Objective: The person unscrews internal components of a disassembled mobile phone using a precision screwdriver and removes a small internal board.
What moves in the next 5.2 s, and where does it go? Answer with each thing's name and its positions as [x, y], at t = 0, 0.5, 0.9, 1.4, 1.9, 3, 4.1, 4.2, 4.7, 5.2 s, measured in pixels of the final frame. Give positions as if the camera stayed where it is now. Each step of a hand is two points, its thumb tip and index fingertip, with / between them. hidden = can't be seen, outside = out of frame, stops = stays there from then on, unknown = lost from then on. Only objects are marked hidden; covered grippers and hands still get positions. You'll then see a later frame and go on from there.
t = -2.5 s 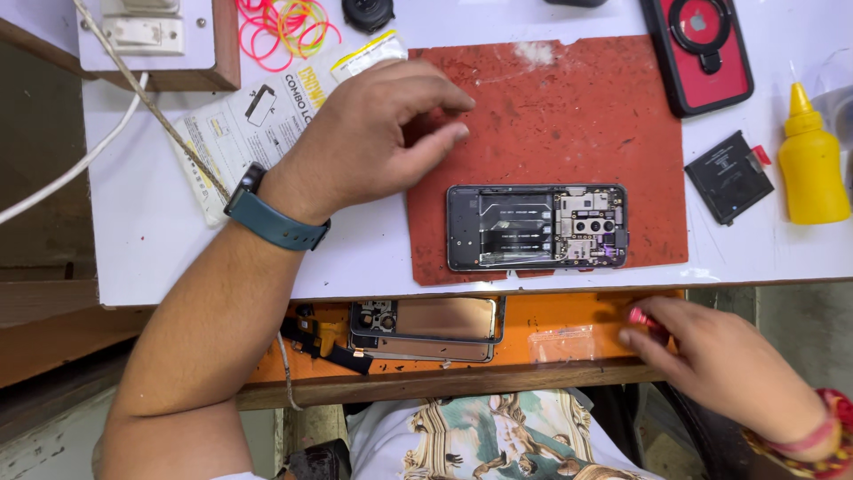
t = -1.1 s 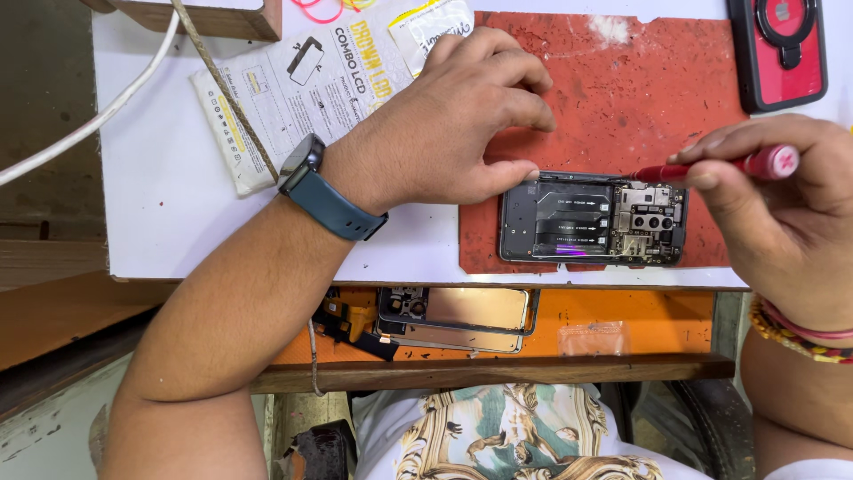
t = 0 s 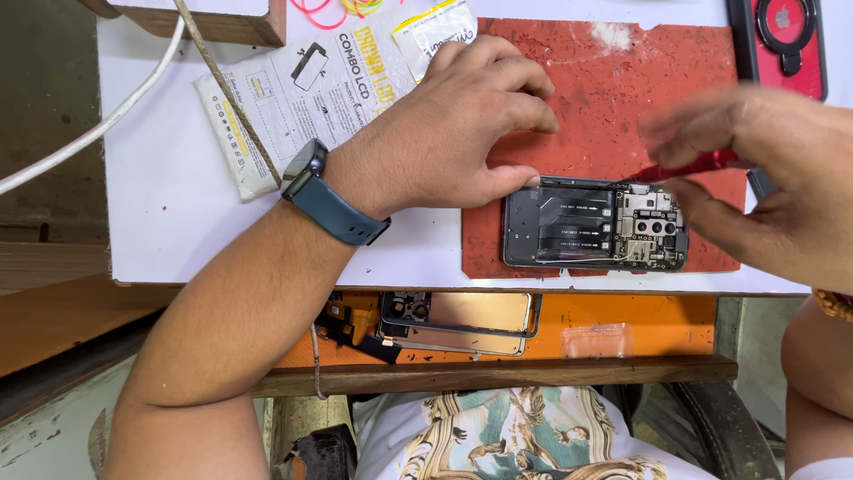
red precision screwdriver: [690, 165] [688, 174] [663, 172] [657, 175] [652, 181] [647, 186] [770, 187] [777, 207] [738, 290] [747, 238]
left hand: [522, 177]/[544, 133] [524, 180]/[546, 135] [526, 181]/[546, 133] [525, 181]/[545, 133] [523, 183]/[544, 134] [524, 187]/[543, 135] [545, 200]/[556, 144] [558, 228]/[574, 165] [572, 263]/[597, 216] [554, 265]/[629, 200]
right hand: [661, 176]/[682, 150] [662, 181]/[670, 175] [637, 179]/[637, 173] [627, 184]/[640, 168] [623, 192]/[633, 177] [650, 197]/[657, 197] [749, 183]/[784, 149] [785, 209]/[801, 188] [757, 299]/[788, 246] [761, 241]/[808, 195]

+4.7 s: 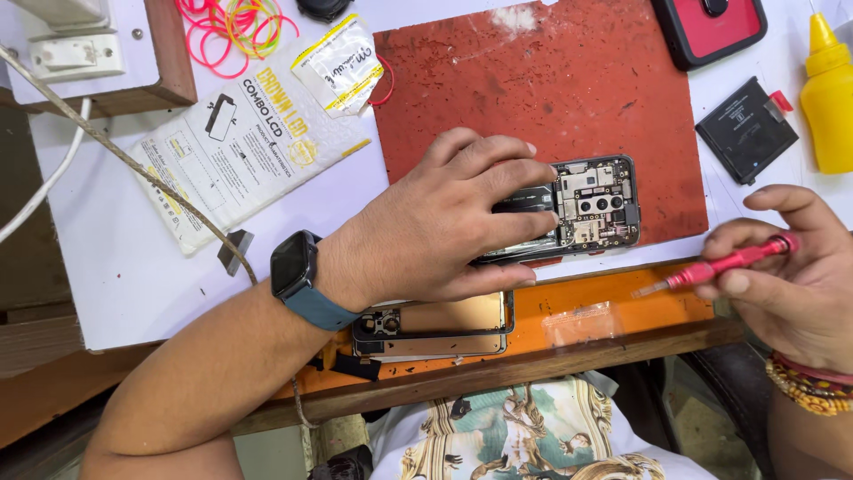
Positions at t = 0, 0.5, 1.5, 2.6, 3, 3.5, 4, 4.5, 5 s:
red precision screwdriver: [722, 264] [719, 211] [723, 229] [638, 109] [585, 163] [569, 172] [529, 167] [512, 187] [494, 207]
left hand: [527, 277]/[543, 225] [515, 279]/[570, 205] [516, 292]/[552, 213] [415, 108]/[414, 91] [449, 215]/[437, 190] [448, 218]/[449, 192] [446, 229]/[449, 177] [446, 226]/[449, 181] [445, 222]/[449, 189]
right hand: [743, 272]/[767, 210] [732, 213]/[774, 155] [698, 208]/[706, 121] [663, 107]/outside [568, 185]/[579, 111] [551, 186]/[550, 107] [514, 188]/[533, 149] [513, 227]/[500, 202] [506, 220]/[496, 183]

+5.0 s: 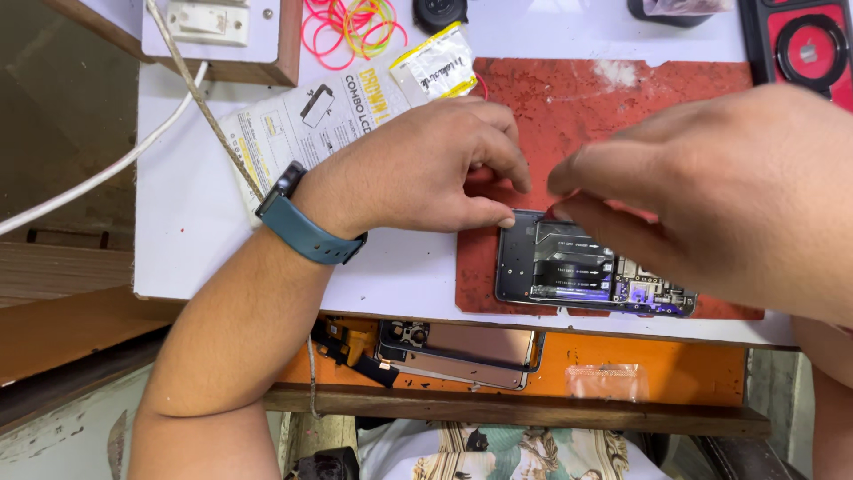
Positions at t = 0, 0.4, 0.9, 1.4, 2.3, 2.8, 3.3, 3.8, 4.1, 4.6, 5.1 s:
red precision screwdriver: [560, 212] [563, 209] [561, 212] hidden hidden [540, 196] [537, 204] [523, 244] [515, 267] [527, 269] [545, 268]
left hand: [506, 219]/[517, 190] [520, 217]/[530, 192] [513, 188]/[591, 110] [514, 191]/[573, 133] [502, 211]/[552, 169] [503, 209]/[534, 175] [503, 215]/[568, 154] stops
right hand: [570, 226]/[566, 191] [567, 242]/[542, 197] [570, 236]/[549, 191] [571, 222]/[558, 212] [553, 219]/[522, 196] [564, 224]/[517, 180] [569, 223]/[529, 191] [558, 279]/[525, 253] [552, 285]/[530, 261] [548, 285]/[544, 256] [568, 305]/[529, 247]

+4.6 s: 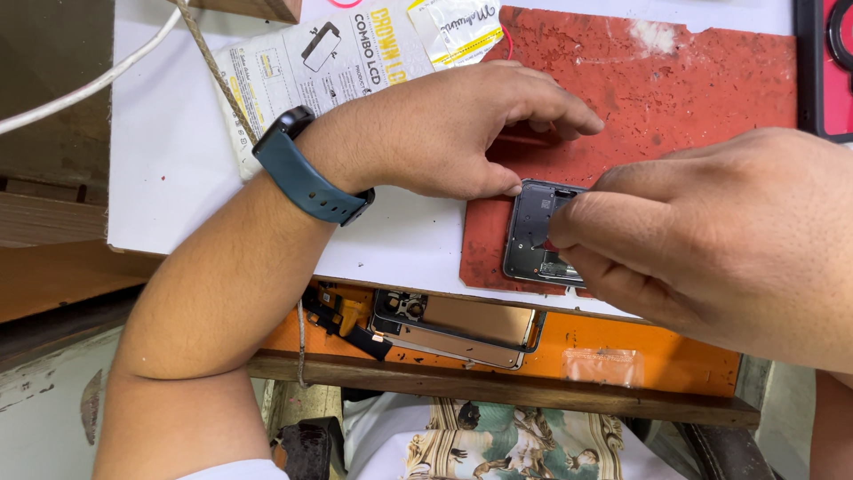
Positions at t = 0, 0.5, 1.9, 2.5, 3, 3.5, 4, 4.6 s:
red precision screwdriver: [552, 245] [568, 246] [553, 252] [555, 259] [557, 264] [554, 267] [556, 267] hidden
right hand: [573, 263]/[571, 232] [590, 286]/[553, 223] [607, 294]/[560, 247] [586, 290]/[559, 236] [604, 298]/[566, 264] [599, 303]/[593, 279] [581, 300]/[596, 275] [602, 307]/[556, 267]

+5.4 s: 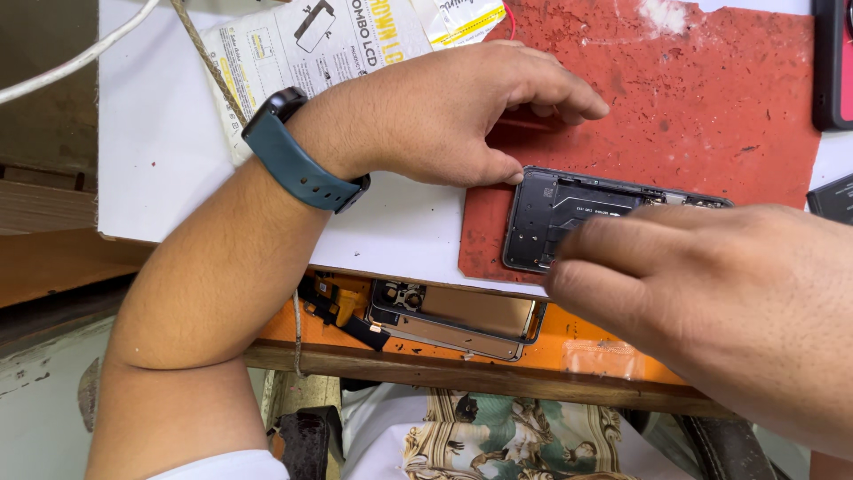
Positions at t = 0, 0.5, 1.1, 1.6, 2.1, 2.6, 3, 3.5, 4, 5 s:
red precision screwdriver: hidden hidden hidden [701, 222] [699, 108] [575, 243] [597, 207] [627, 155] [584, 227] [570, 247]
left hand: [514, 170]/[600, 108] [513, 171]/[600, 108] [513, 170]/[599, 108] [518, 171]/[604, 113] [533, 147]/[606, 78] [528, 78]/[563, 40] [531, 79]/[559, 43] [538, 79]/[567, 41] [531, 81]/[563, 41] [497, 247]/[600, 75]
right hand: [614, 317]/[562, 263] [605, 295]/[568, 241] [592, 305]/[559, 244] [665, 248]/[678, 213] [641, 120]/[636, 100] [569, 241]/[550, 219] [573, 278]/[549, 254] [603, 167]/[613, 139] [551, 252]/[547, 191] [537, 260]/[533, 161]

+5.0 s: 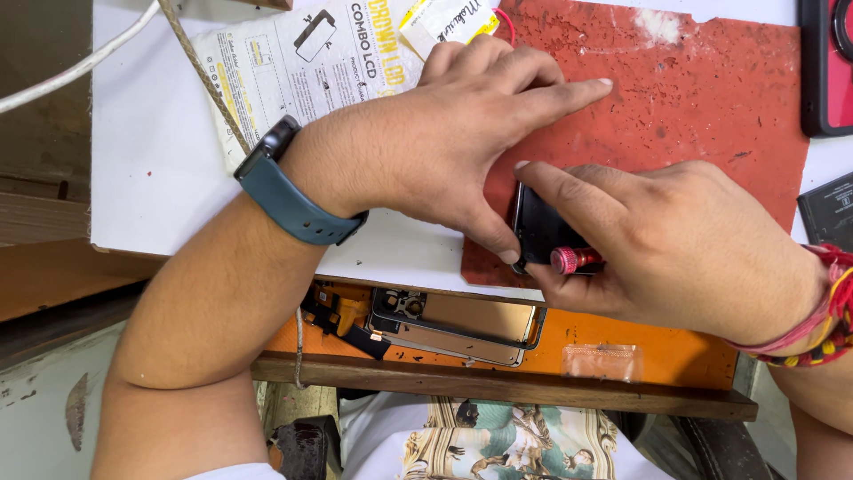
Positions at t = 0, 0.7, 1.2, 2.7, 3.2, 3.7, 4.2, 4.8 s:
red precision screwdriver: [573, 259] [692, 168] [643, 153] [619, 177] [627, 158] [659, 168] [662, 166] [668, 178]
small black internal phone board: [537, 225] [540, 227] [540, 227] [540, 227] [540, 227] [540, 227] [540, 227] [558, 223]
left hand: [499, 256]/[603, 88] [502, 255]/[605, 83] [502, 259]/[610, 65] [507, 262]/[612, 60] [508, 258]/[612, 61] [507, 261]/[615, 67] [508, 258]/[613, 70] [525, 246]/[592, 141]
right hand: [540, 271]/[536, 173] [617, 177]/[629, 141] [611, 156]/[638, 138] [595, 189]/[623, 129] [636, 165]/[643, 87] [615, 193]/[604, 148] [631, 178]/[617, 149] [678, 171]/[655, 149]

